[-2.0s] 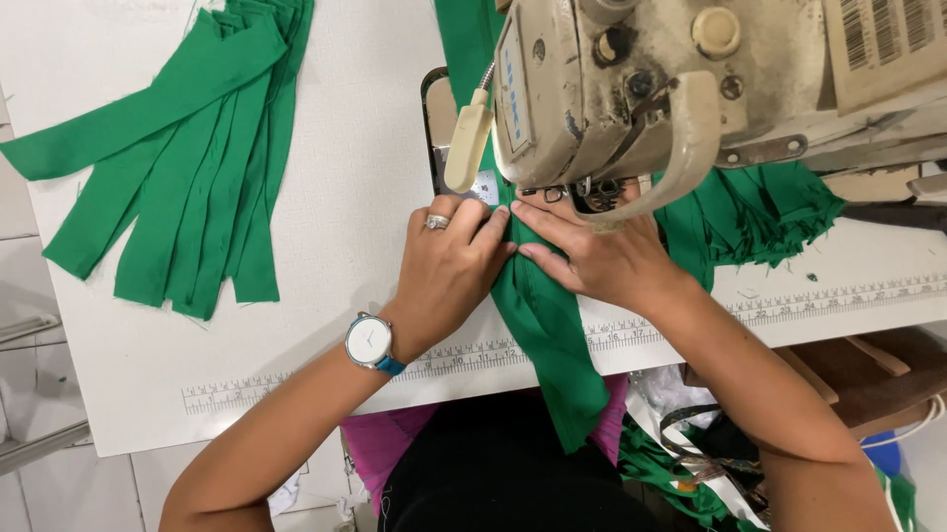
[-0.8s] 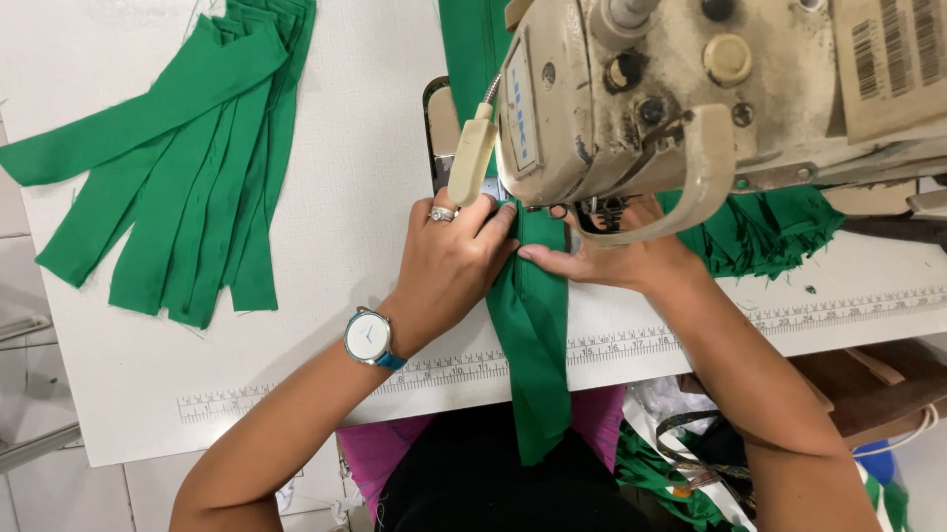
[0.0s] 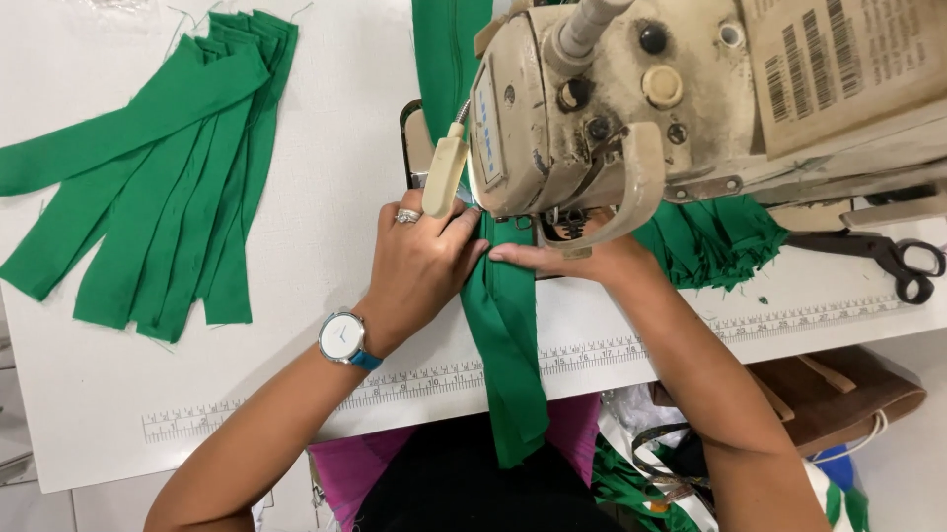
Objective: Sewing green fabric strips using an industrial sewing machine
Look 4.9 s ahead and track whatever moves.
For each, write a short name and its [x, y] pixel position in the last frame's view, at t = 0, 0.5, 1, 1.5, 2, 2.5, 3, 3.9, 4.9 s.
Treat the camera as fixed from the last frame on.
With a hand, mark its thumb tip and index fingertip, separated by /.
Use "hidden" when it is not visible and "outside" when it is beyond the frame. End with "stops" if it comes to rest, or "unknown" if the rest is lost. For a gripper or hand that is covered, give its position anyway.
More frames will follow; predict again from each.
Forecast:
green fabric zipper panel: [505, 325] [504, 322] [504, 317] [503, 313] [506, 317] [505, 311] [502, 305] [504, 296] [510, 284]
left hand: [483, 237]/[478, 209] [481, 231]/[475, 206] [480, 230]/[471, 204] [479, 231]/[472, 205] [483, 236]/[471, 204] [481, 233]/[470, 201] [482, 258]/[495, 245] [498, 268]/[501, 254] [492, 243]/[494, 235]
right hand: [515, 258]/[543, 191] [509, 233]/[524, 181] [501, 242]/[526, 176] [661, 228]/[680, 211] [809, 221]/[804, 215] [558, 301]/[561, 284] [493, 328]/[497, 332] [497, 358]/[499, 328] [510, 339]/[505, 344]

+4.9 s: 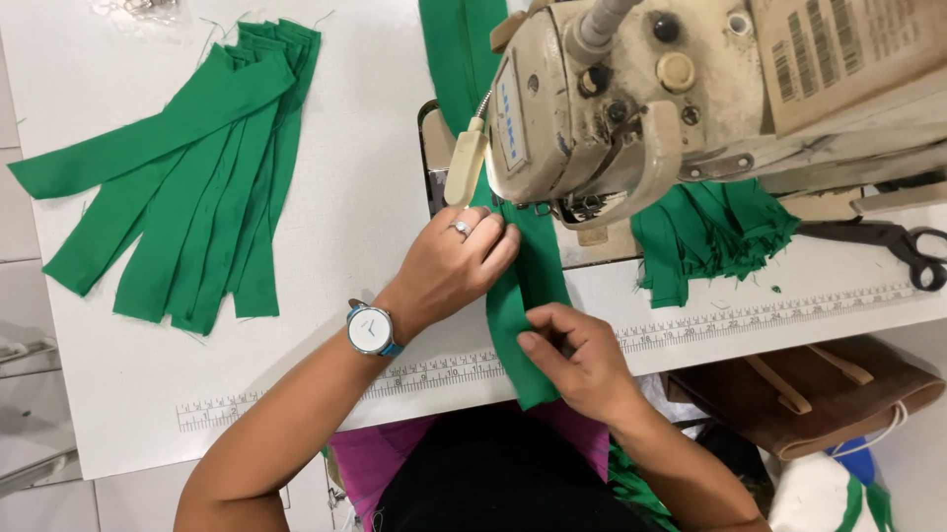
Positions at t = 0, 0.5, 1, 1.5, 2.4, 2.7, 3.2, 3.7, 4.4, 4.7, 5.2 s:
green fabric zipper panel: [527, 278] [534, 266] [530, 254] [522, 232] [524, 226] [524, 226] [524, 225] [518, 214] [505, 203] [506, 203] [489, 189]
left hand: [509, 239]/[511, 231] [517, 260]/[514, 253] [512, 250]/[507, 248] [498, 224]/[501, 218] [514, 257]/[514, 249] [517, 263]/[517, 251] [522, 271]/[519, 261] [513, 240]/[512, 237] [522, 247]/[514, 246] [518, 248]/[514, 248] [512, 256]/[512, 253]
right hand: [528, 331]/[523, 337] [513, 350]/[525, 328] [515, 351]/[524, 327] [513, 323]/[512, 293] [511, 338]/[510, 331] [517, 348]/[525, 323] [522, 365]/[534, 346] [522, 338]/[527, 319] [523, 337]/[522, 309] stops

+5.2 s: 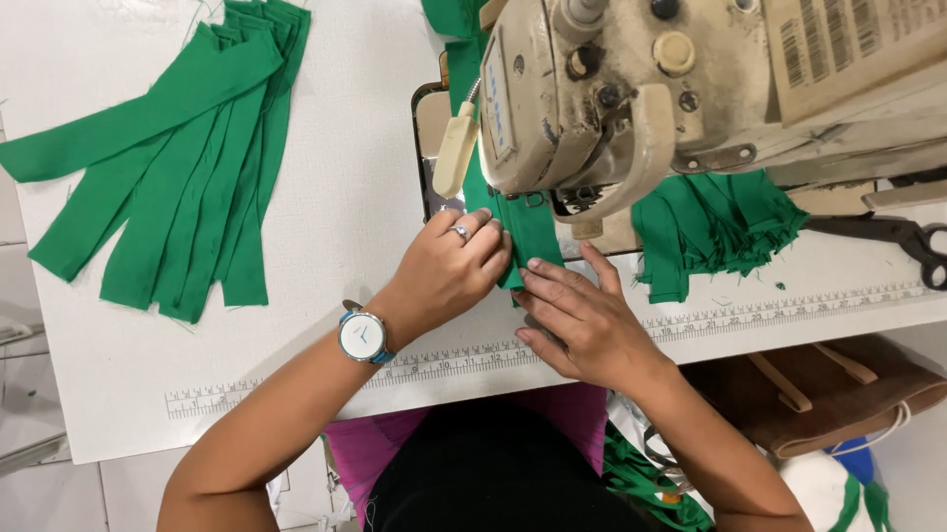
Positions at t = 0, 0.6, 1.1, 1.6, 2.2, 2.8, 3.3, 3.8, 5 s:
green fabric zipper panel: [481, 177] [473, 97] [467, 95] [466, 91] [469, 85] [469, 76] [469, 73] [465, 66] [445, 43]
left hand: [505, 247]/[505, 245] [500, 216]/[503, 211] [515, 245]/[516, 237] [513, 258]/[506, 257] [509, 253]/[502, 248] [491, 234]/[491, 221] [479, 236]/[485, 224] [467, 220]/[471, 211] outside
right hand: [516, 330]/[517, 303] [514, 297]/[510, 272] [512, 304]/[511, 278] [514, 302]/[514, 281] [514, 287]/[509, 262] [511, 268]/[493, 232] [517, 257]/[499, 227] [517, 251]/[503, 220] [524, 246]/[527, 242]

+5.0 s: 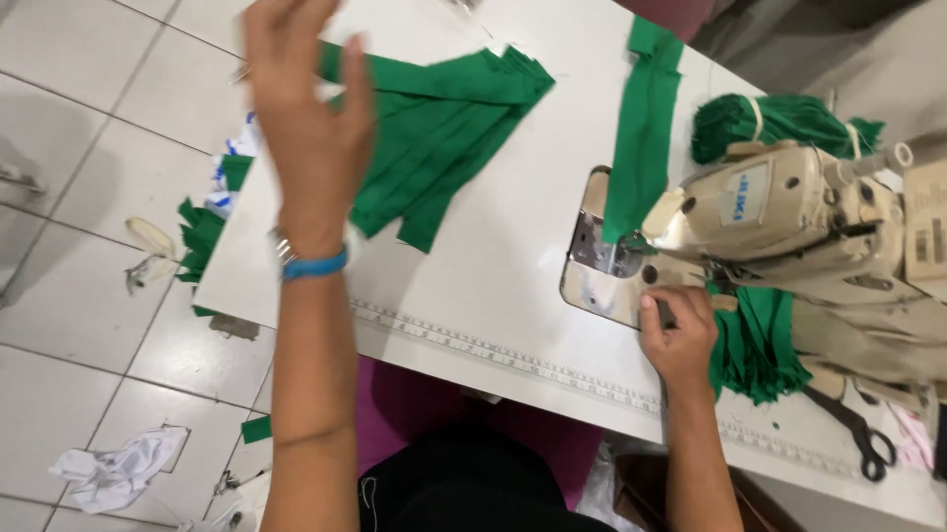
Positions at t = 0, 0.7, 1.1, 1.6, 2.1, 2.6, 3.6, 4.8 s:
green fabric zipper panel: hidden hidden [259, 273] [170, 339] [514, 368] [585, 357] [590, 337] [611, 339]
left hand: [357, 40]/outside [264, 285]/[269, 291] [268, 275]/[244, 281] [147, 318]/[124, 318] [449, 313]/[464, 313] [527, 359]/[541, 338] [597, 372]/[595, 358] [664, 364]/[662, 356]
right hand: [649, 295]/[646, 295] [506, 351]/[507, 344] [499, 344]/[498, 341] [517, 331]/[516, 339] [607, 429]/[600, 387] [651, 263]/[650, 263] [640, 276]/[649, 260] [784, 305]/[788, 303]

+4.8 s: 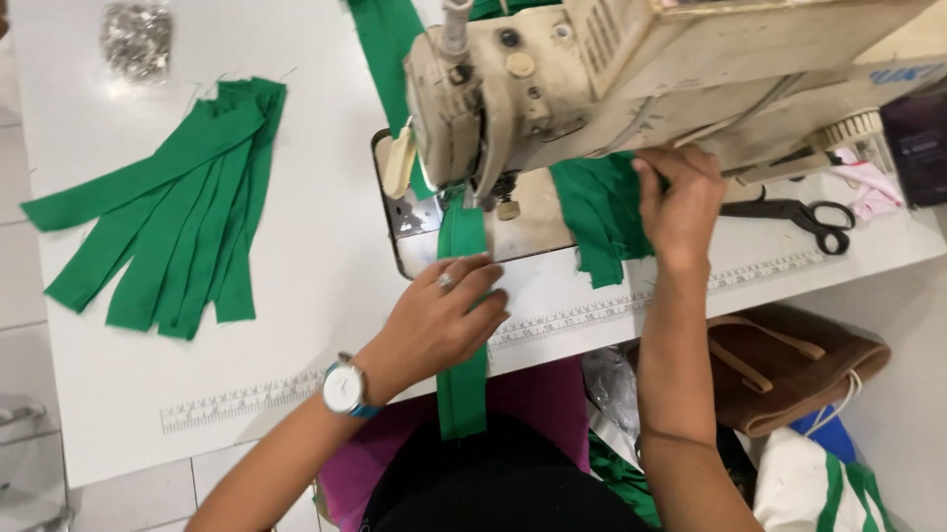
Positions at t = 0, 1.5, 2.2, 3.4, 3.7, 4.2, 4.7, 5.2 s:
green fabric zipper panel: [463, 303] [447, 310] [447, 310] [447, 310] [447, 310] [534, 281] [554, 272] [550, 263]
green fabric strip: [651, 199] [433, 341] [436, 345] [459, 310] [474, 313] [499, 327] [532, 323] [516, 314]
left hand: [509, 303]/[503, 298] [387, 325]/[391, 312] [391, 330]/[403, 321] [455, 250]/[459, 245] [471, 252]/[475, 243] [506, 263]/[507, 263] [529, 268]/[535, 268] [515, 237]/[515, 231]
right hand: [632, 160]/[634, 156] [473, 327]/[467, 316] [449, 334]/[440, 324] [462, 322]/[452, 308] [483, 332]/[471, 311] [500, 336]/[477, 312] [545, 331]/[520, 310] [522, 317]/[519, 292]

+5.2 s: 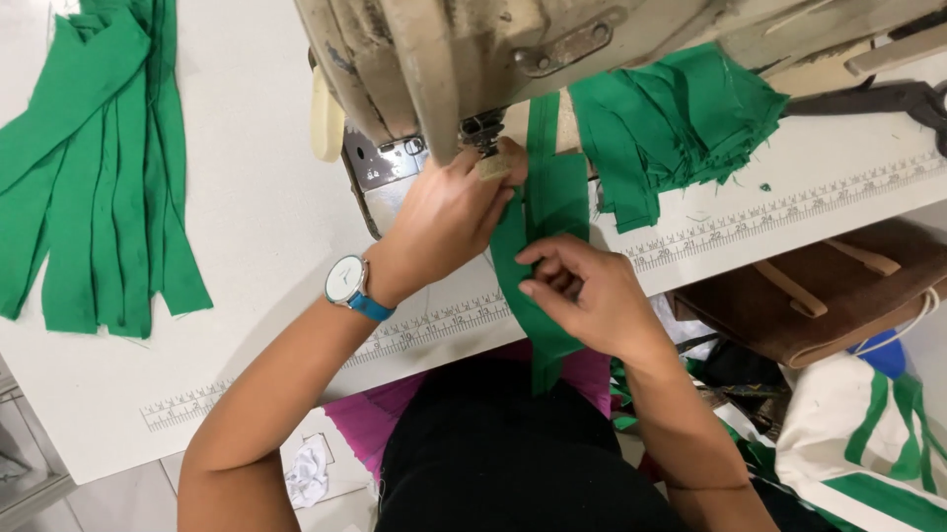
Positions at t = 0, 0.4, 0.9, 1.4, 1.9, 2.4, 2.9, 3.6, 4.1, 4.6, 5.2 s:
green fabric zipper panel: [558, 229] [567, 217] [571, 213] [560, 255] [486, 260] [472, 258] [476, 251] [473, 254] [482, 255] [472, 255] [456, 248]
green fabric strip: [518, 288] [517, 279] [518, 284] [522, 281] [462, 286] [447, 285] [450, 276] [441, 276] [448, 276] [442, 275] [434, 267]
left hand: [512, 189]/[511, 181] [514, 162]/[538, 135] [535, 162]/[526, 163] [539, 207]/[531, 183] [457, 215]/[437, 169] [434, 206]/[412, 156] [424, 192]/[401, 146] [432, 198]/[406, 152] [435, 199]/[405, 153] [432, 195]/[403, 148] [430, 190]/[393, 139]
right hand: [526, 288]/[521, 257] [528, 274]/[521, 240] [530, 272]/[523, 238] [543, 190]/[531, 150] [458, 198]/[471, 126] [439, 186]/[466, 117] [457, 190]/[459, 108] [416, 164]/[451, 71] [423, 198]/[453, 88] [407, 183]/[456, 94] [822, 64]/[823, 59]

